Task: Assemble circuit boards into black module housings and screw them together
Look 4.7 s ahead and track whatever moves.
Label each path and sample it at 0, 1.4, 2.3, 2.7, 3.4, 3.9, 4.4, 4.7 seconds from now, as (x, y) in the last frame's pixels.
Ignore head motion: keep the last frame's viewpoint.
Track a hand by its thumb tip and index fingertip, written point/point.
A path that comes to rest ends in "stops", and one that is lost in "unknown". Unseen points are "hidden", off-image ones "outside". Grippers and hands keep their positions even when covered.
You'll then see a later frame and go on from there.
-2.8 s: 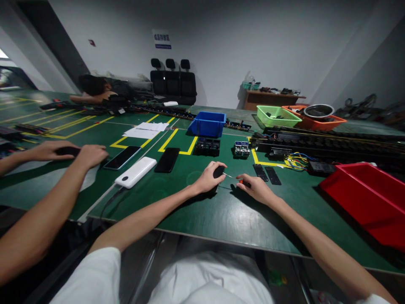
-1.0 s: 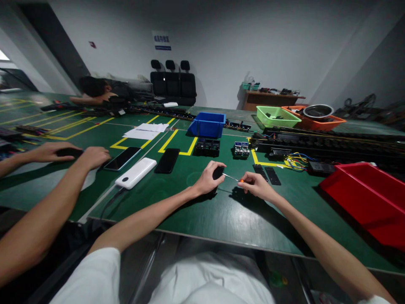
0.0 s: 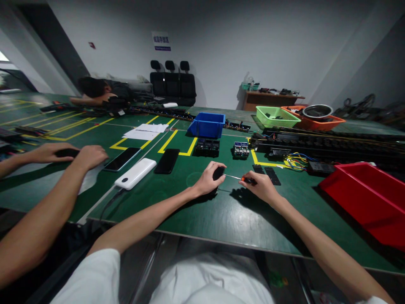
right hand: (241, 183)/(244, 181) (243, 181)/(241, 179) (248, 173)/(245, 173) (248, 174)/(247, 176) (248, 171)/(245, 177) (247, 175)/(249, 175) (250, 169)/(249, 175) (249, 172)/(251, 171)

